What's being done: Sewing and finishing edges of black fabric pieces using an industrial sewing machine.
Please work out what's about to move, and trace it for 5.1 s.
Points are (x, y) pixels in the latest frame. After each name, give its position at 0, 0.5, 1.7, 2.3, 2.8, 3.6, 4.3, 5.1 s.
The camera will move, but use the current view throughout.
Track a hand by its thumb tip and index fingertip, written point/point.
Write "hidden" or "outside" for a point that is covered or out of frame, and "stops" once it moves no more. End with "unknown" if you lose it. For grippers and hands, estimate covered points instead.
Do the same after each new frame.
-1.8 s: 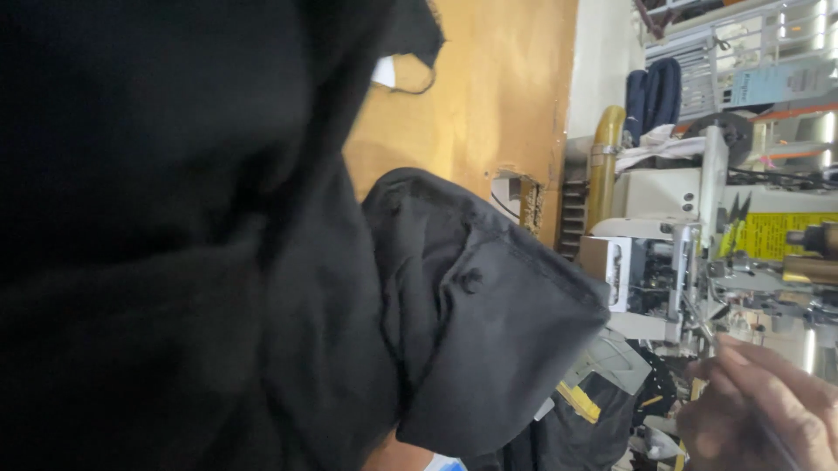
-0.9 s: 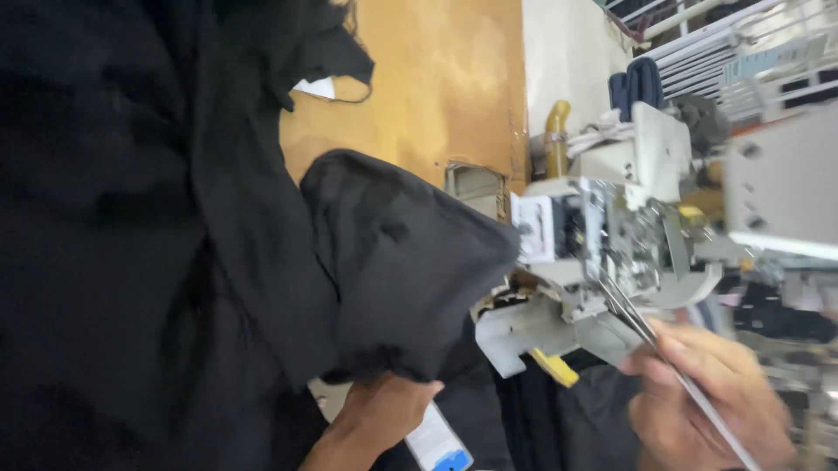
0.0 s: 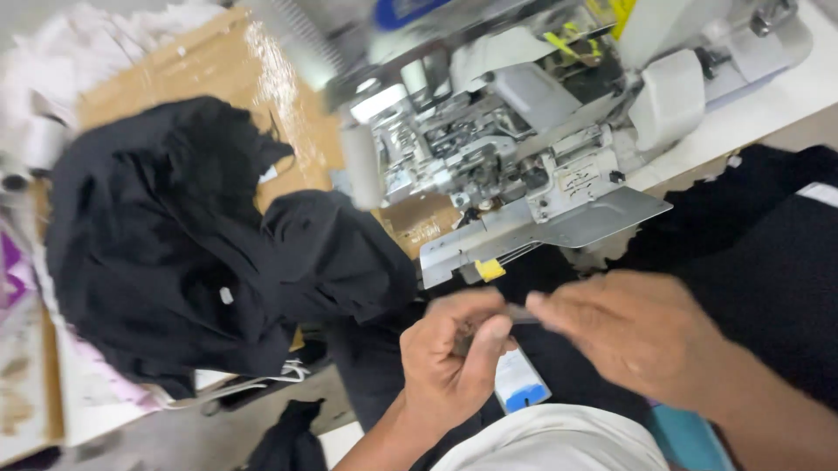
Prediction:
left hand: (501, 325)/(488, 294) (440, 365)/(428, 350) (418, 378)/(408, 369) (424, 374)/(413, 366) (424, 376)/(413, 366) (434, 403)/(415, 329) (416, 356)/(437, 354) (485, 361)/(490, 360)
right hand: (555, 319)/(535, 294) (544, 155)/(552, 164) (489, 116)/(504, 142) (453, 136)/(465, 149) (494, 110)/(515, 136) (562, 239)/(575, 264) outside (672, 158)/(632, 151)

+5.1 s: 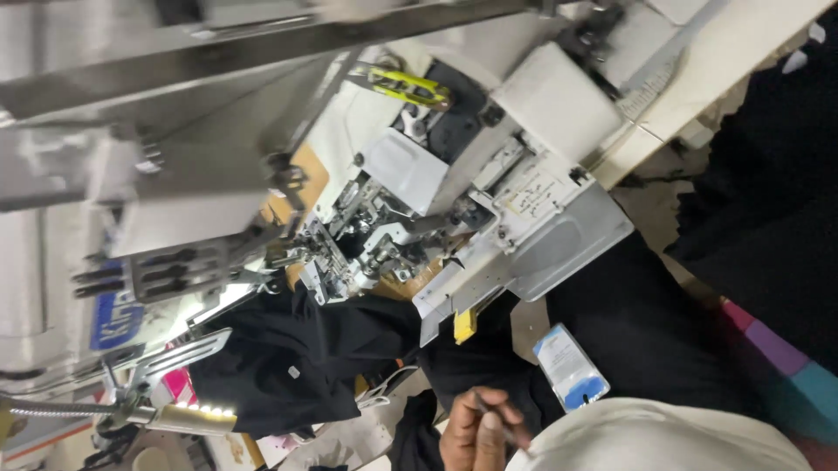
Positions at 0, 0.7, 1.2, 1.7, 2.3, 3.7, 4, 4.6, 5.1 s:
metal tweezers: hidden (541, 379) (470, 305) hidden hidden hidden hidden (419, 185) (416, 206)
left hand: (491, 405)/(504, 396) (510, 411)/(507, 396) (489, 420)/(482, 412) (494, 413)/(489, 403) (497, 409)/(494, 397) (497, 413)/(498, 401) stops
right hand: (528, 243)/(515, 208) (544, 374)/(540, 363) (499, 312)/(484, 291) (426, 225)/(428, 231) (404, 205)/(419, 214) (417, 217)/(400, 211) (457, 200)/(442, 189) (436, 179)/(420, 156) (454, 213)/(414, 193)

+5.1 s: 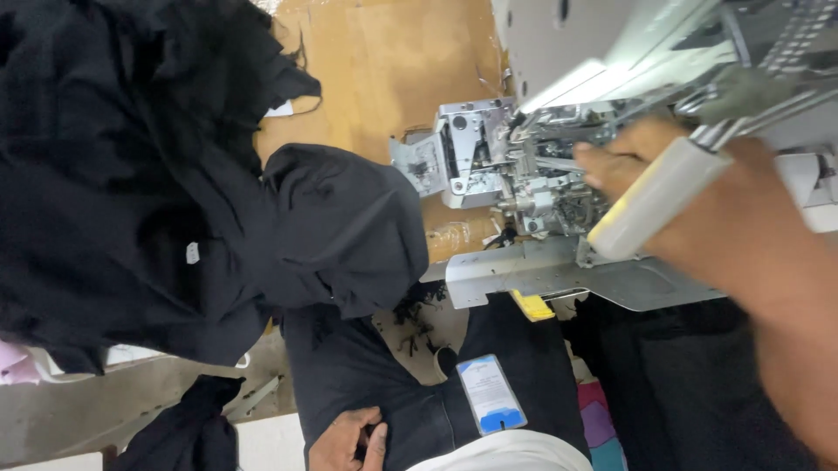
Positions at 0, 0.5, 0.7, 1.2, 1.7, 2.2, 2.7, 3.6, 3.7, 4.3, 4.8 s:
metal tweezers: (574, 166) (616, 163) hidden hidden hidden (554, 197) (576, 197) (511, 241) (519, 282) (516, 314) (372, 348)
left hand: (383, 420)/(380, 409) (380, 420)/(377, 408) (381, 420)/(379, 407) (379, 417)/(377, 406) (381, 420)/(379, 407) (384, 418)/(381, 403) (383, 419)/(382, 402) (384, 416)/(382, 399) (383, 415)/(379, 398) (493, 355)/(494, 304) (366, 323)/(356, 314)
right hand: (620, 196)/(591, 153) (671, 161)/(638, 139) (661, 135)/(653, 123) unknown

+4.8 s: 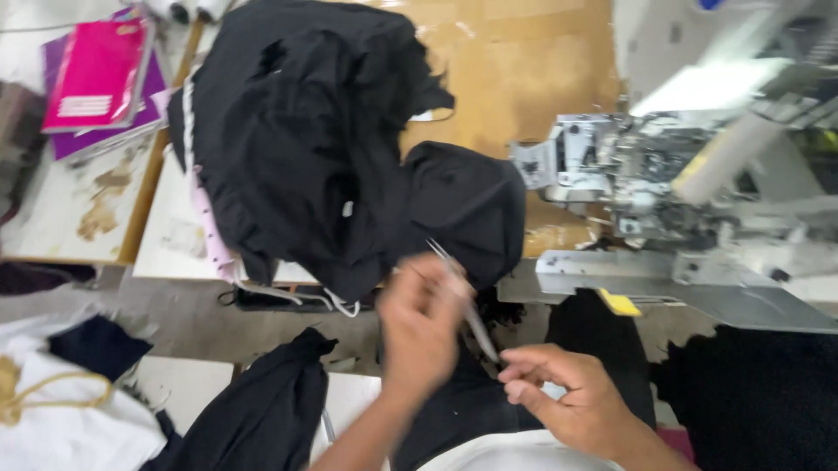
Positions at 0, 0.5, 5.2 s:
metal tweezers: (465, 304) (422, 81) (415, 109)
left hand: (464, 283)/(457, 274) (406, 90)/(412, 79) (537, 279)/(536, 258)
right hand: (514, 388)/(507, 356) (541, 392)/(537, 372) unknown

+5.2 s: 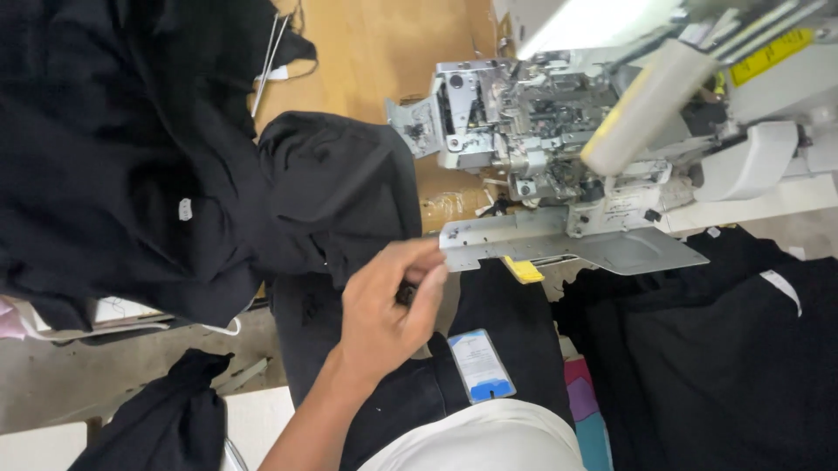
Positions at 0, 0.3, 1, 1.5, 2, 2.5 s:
left hand: (443, 272)/(439, 248) (395, 334)/(391, 320) (387, 323)/(385, 308) (385, 322)/(385, 308) (390, 324)/(389, 311) (392, 324)/(391, 309)

